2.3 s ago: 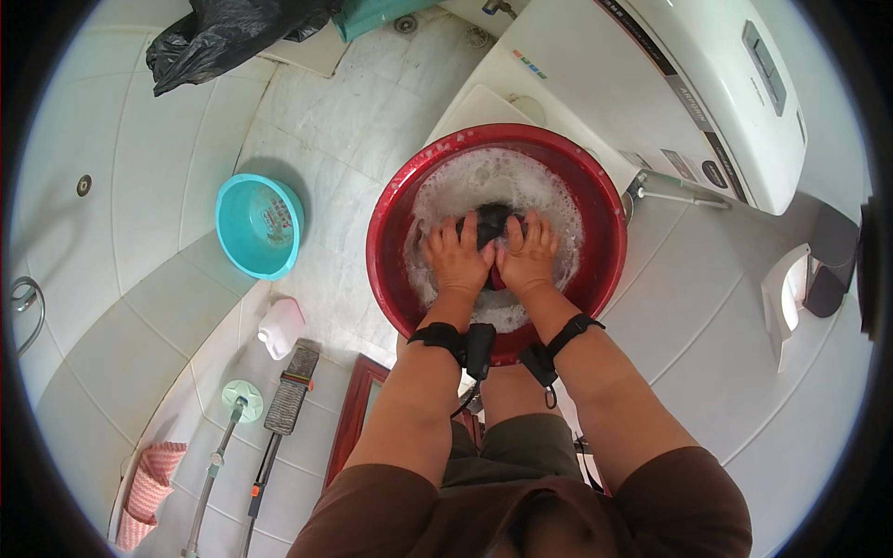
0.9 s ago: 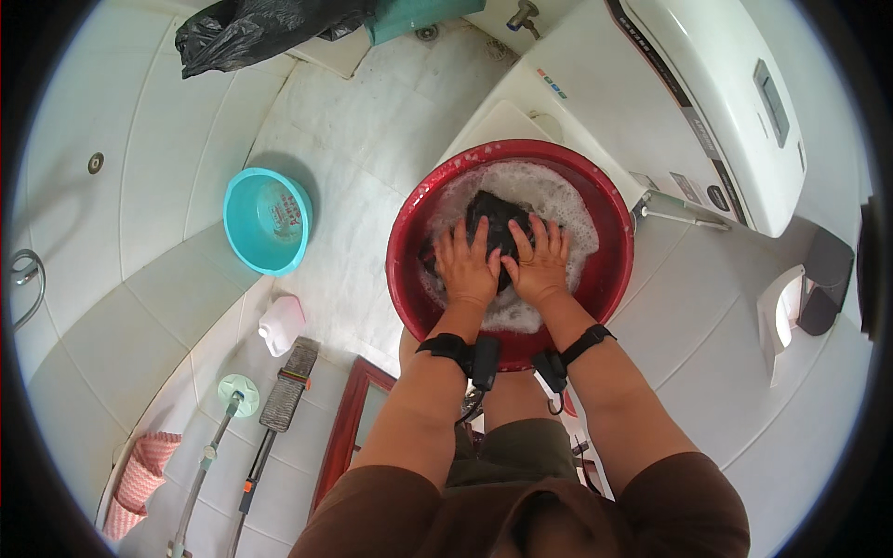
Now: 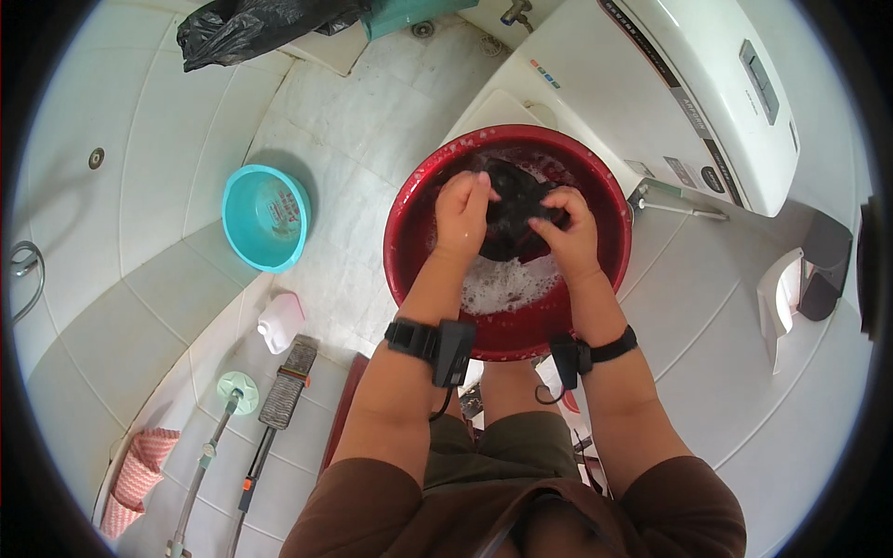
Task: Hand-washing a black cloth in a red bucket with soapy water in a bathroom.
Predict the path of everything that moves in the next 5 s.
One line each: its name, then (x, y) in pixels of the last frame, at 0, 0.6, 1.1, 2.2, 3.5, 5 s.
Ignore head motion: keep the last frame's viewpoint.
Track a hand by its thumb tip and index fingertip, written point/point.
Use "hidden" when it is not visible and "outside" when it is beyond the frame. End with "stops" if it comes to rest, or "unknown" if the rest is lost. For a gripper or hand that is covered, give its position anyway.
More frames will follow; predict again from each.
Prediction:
black cloth with maroon trim: (513, 213) (501, 229) (508, 244) (500, 257) (498, 229) (503, 220)
left hand: (486, 176)/(488, 196) (489, 238)/(470, 209) (492, 204)/(483, 204) (493, 243)/(487, 221) (494, 236)/(484, 202) (501, 243)/(487, 208)
right hand: (531, 220)/(546, 205) (512, 228)/(528, 198) (522, 205)/(535, 189) (507, 229)/(519, 214) (502, 239)/(503, 209) (504, 242)/(518, 208)

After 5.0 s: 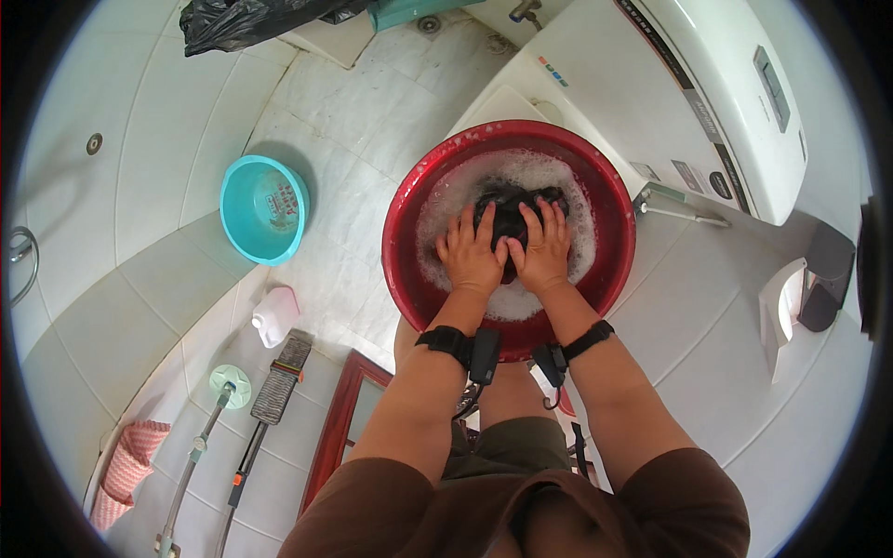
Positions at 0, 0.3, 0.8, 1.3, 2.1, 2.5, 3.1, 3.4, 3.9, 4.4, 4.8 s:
black cloth with maroon trim: (508, 219) (505, 247) (512, 220) (516, 220) (510, 237) (516, 218) (516, 239) (511, 263) (517, 211) (504, 222) (500, 253)
left hand: (504, 242)/(491, 207) (502, 230)/(488, 204) (507, 177)/(488, 181) (509, 236)/(493, 205) (507, 201)/(489, 198) (493, 192)/(487, 204) (510, 244)/(499, 221) (507, 228)/(493, 218) (505, 173)/(497, 185) (497, 233)/(481, 199) (494, 223)/(482, 213)
right hand: (508, 241)/(523, 207) (510, 226)/(525, 205) (529, 174)/(531, 182) (528, 239)/(542, 214) (525, 195)/(546, 193) (536, 231)/(555, 232) (518, 232)/(533, 200) (521, 215)/(533, 201) (551, 191)/(554, 193) (514, 232)/(519, 197) (507, 225)/(514, 204)

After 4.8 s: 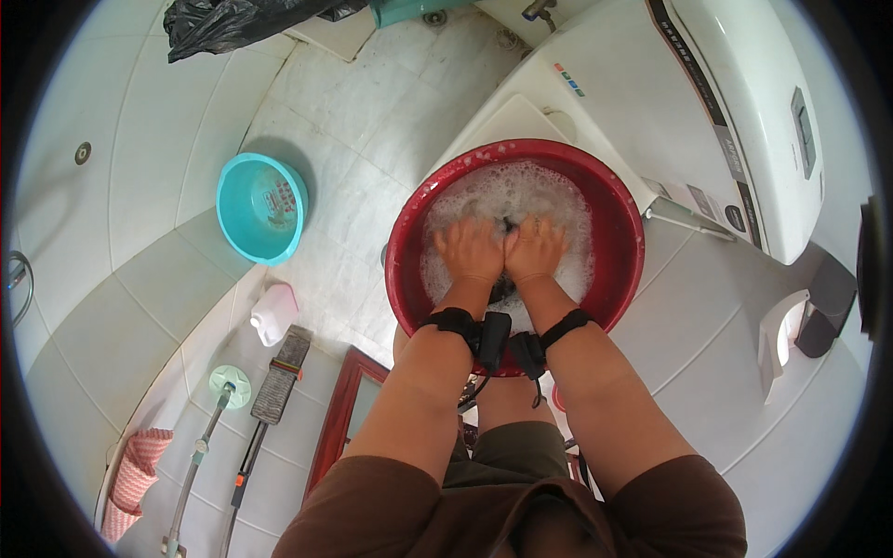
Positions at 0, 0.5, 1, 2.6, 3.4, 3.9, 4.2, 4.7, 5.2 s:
black cloth with maroon trim: (504, 265) (516, 228) (517, 251) (513, 253) (514, 247) (523, 245) (520, 254) (517, 249) (519, 233)
left hand: (499, 234)/(486, 223) (502, 183)/(485, 194) (508, 244)/(502, 225) (499, 258)/(490, 235) (509, 215)/(493, 211) (496, 216)/(489, 203) (506, 253)/(494, 216) (515, 239)/(495, 234) (510, 190)/(499, 194)
right hand: (512, 235)/(519, 214) (551, 183)/(547, 187) (540, 236)/(544, 228) (532, 263)/(542, 252) (529, 218)/(542, 217) (558, 230)/(568, 237) (538, 245)/(556, 231) (531, 236)/(543, 228) (550, 206)/(550, 213)

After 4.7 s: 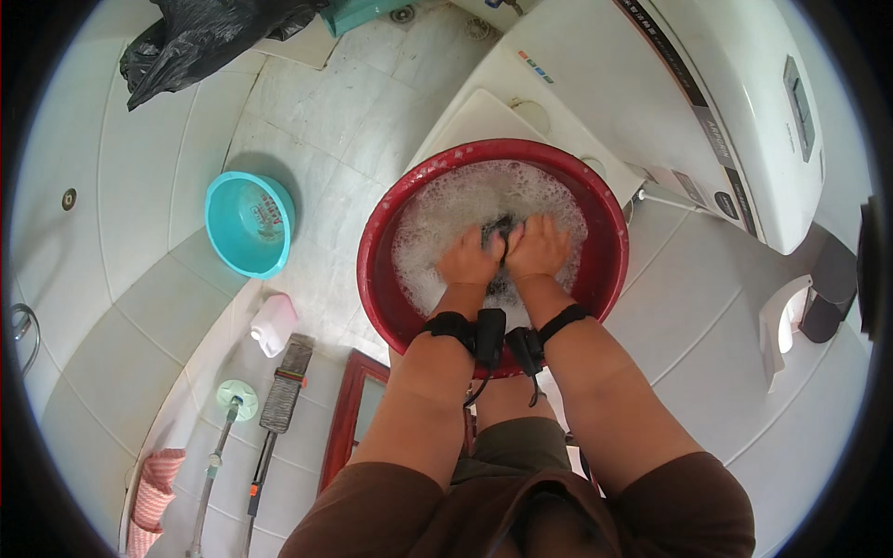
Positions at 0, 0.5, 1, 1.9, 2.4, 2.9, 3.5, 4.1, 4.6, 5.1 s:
black cloth with maroon trim: (500, 247) (498, 231) (490, 244) (490, 250) (485, 263) (482, 256) (495, 235) (482, 238) (492, 227) (500, 234)
left hand: (496, 237)/(476, 233) (483, 189)/(473, 194) (487, 258)/(472, 230) (485, 198)/(463, 205) (469, 249)/(461, 243) (478, 237)/(472, 218) (500, 180)/(485, 186) (489, 259)/(478, 211) (491, 226)/(481, 206) (500, 199)/(470, 186)
right hand: (513, 232)/(525, 222) (529, 200)/(530, 207) (513, 255)/(523, 230) (505, 218)/(519, 217) (512, 300)/(510, 288) (489, 250)/(497, 222) (518, 195)/(523, 201) (504, 246)/(513, 224) (505, 220)/(515, 210) (525, 187)/(525, 191)

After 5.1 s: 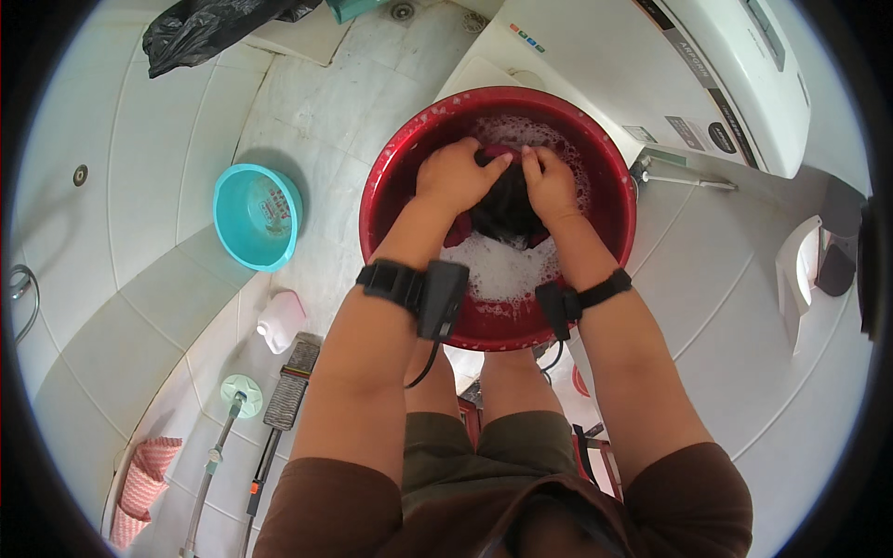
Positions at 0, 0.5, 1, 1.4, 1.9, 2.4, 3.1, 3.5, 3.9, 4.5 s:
black cloth with maroon trim: (504, 199) (490, 207) (501, 229) (501, 225) (498, 206) (503, 219) (499, 226) (510, 209) (495, 229) (488, 230)
left hand: (501, 161)/(472, 155) (497, 253)/(479, 220) (496, 220)/(491, 187) (501, 195)/(490, 182) (477, 195)/(470, 212) (496, 217)/(480, 185) (495, 178)/(475, 180) (481, 188)/(474, 189) (477, 220)/(470, 188) (476, 197)/(467, 196)
right hand: (525, 151)/(526, 159) (513, 229)/(524, 221) (509, 224)/(516, 192) (512, 202)/(528, 191) (523, 239)/(527, 222) (508, 215)/(523, 178) (518, 188)/(527, 183) (527, 219)/(547, 204) (509, 246)/(512, 204) (493, 208)/(507, 186)

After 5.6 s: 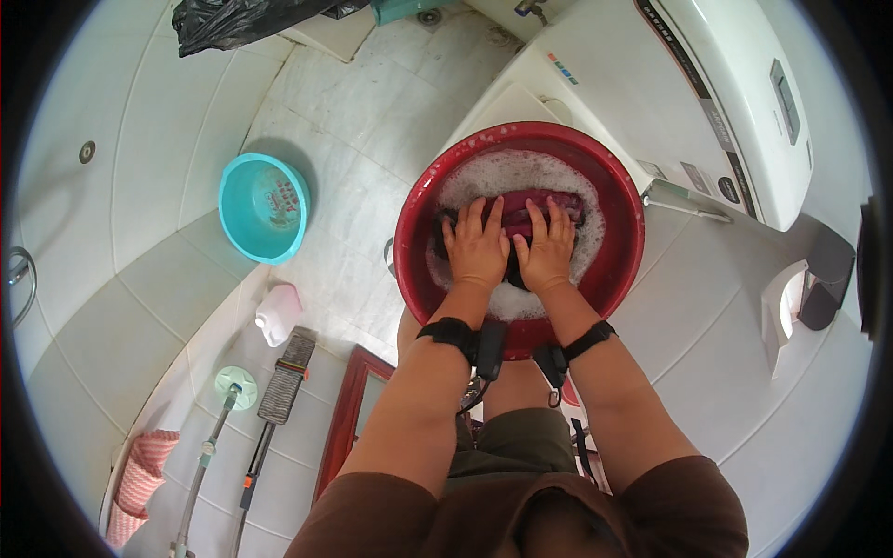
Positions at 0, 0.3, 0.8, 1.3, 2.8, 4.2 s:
black cloth with maroon trim: (513, 223) (507, 238) (513, 237) (519, 224) (525, 227) (530, 241)
left hand: (503, 233)/(500, 200) (504, 227)/(496, 203) (503, 196)/(492, 191) (496, 224)/(493, 219) (499, 185)/(489, 195) (503, 265)/(496, 255)
right hand: (515, 237)/(530, 202) (511, 229)/(526, 208) (523, 204)/(537, 202) (529, 259)/(541, 241) (541, 231)/(561, 221) (560, 256)/(560, 219)

